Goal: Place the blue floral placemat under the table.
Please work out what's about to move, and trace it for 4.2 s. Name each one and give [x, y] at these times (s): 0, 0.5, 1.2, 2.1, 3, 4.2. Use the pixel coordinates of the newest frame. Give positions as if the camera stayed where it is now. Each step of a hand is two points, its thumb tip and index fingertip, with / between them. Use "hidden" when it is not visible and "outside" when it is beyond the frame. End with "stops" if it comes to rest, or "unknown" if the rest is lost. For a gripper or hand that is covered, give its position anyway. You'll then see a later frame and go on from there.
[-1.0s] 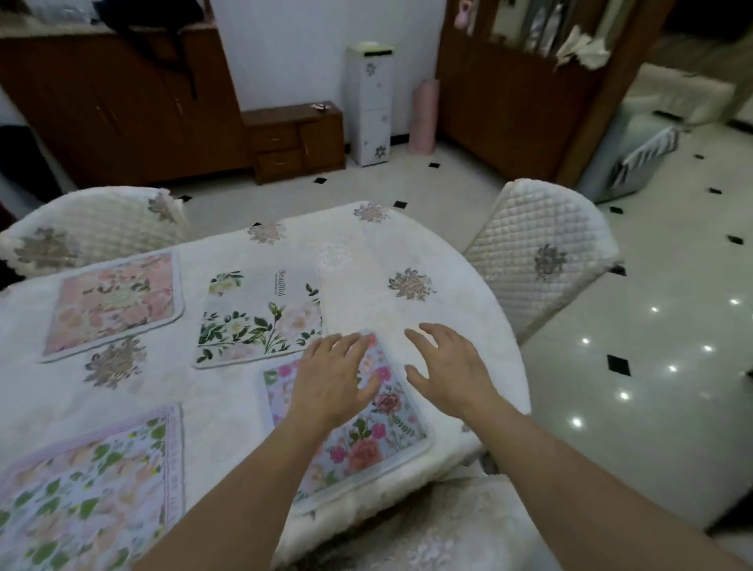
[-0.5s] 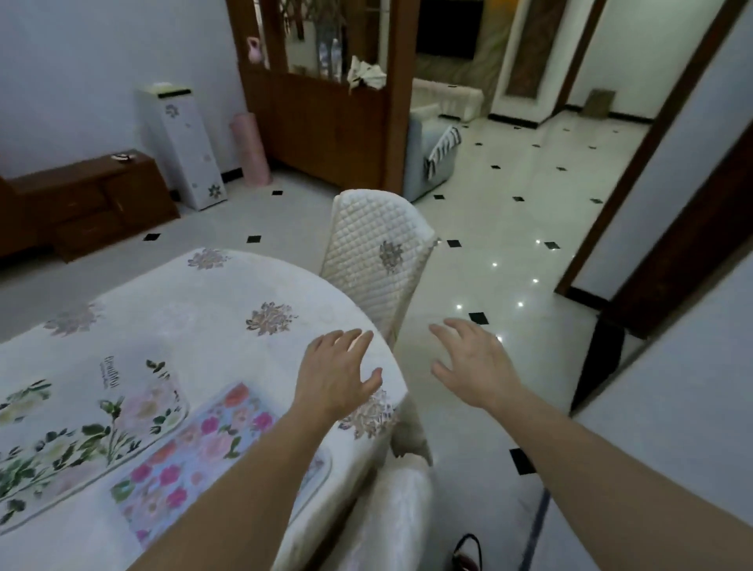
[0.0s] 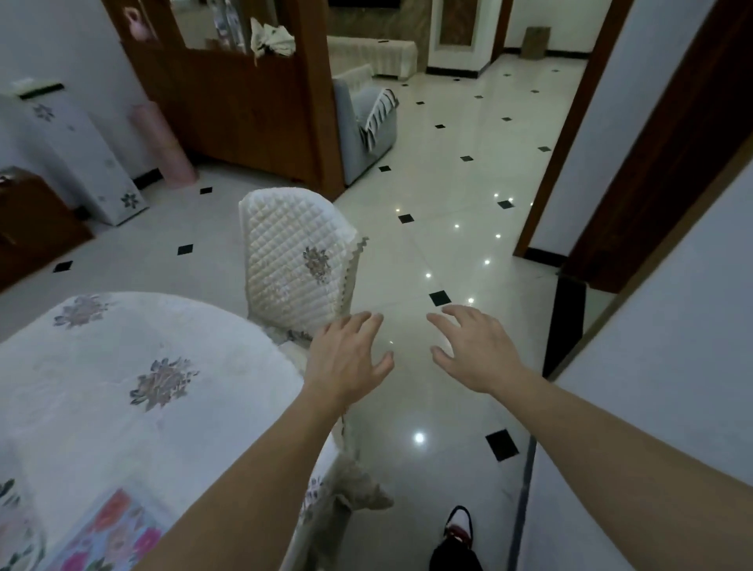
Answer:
left hand: [391, 352]/[377, 318] [452, 260]/[435, 241] [415, 185]/[403, 176] [327, 145]/[313, 142] [234, 129]/[215, 129] [24, 161]/outside
right hand: [434, 352]/[434, 322] [473, 256]/[470, 236] [439, 183]/[436, 168] [338, 139]/[329, 131] [240, 128]/[227, 123] [19, 153]/outside

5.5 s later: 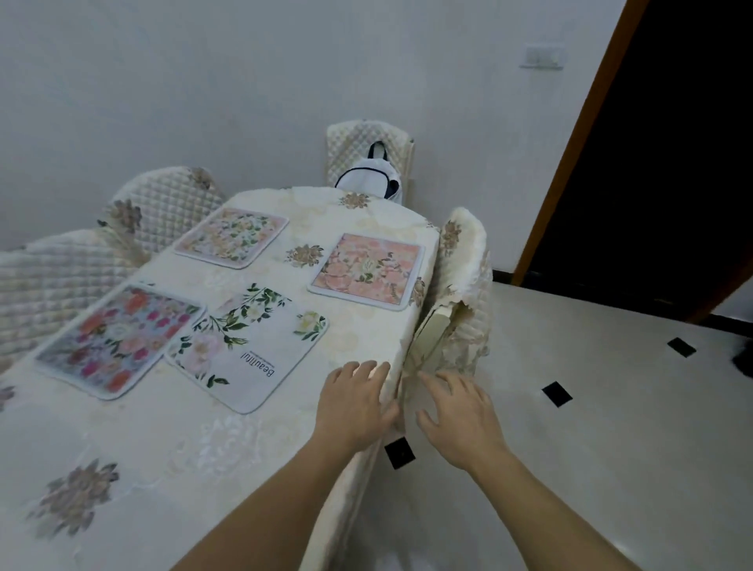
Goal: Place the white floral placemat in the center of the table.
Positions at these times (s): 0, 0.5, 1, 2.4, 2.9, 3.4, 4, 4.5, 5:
white floral placemat: [249, 344] [249, 344] [249, 344] [255, 343] [272, 368] [287, 398] [296, 402] stops
left hand: [393, 405]/[382, 378] [312, 339]/[295, 325] [235, 334]/[204, 337] [188, 371]/[201, 380] [206, 408]/[215, 422] [223, 449]/[233, 462] [232, 456]/[242, 471] [277, 396]/[251, 392] [279, 419]/[244, 415]
right hand: [419, 409]/[421, 373] [332, 337]/[328, 314] [278, 311]/[264, 298] [276, 294]/[283, 299] [285, 309]/[294, 317] [299, 335]/[309, 343] [305, 339]/[317, 345] [282, 398]/[267, 385] [304, 369]/[289, 345]

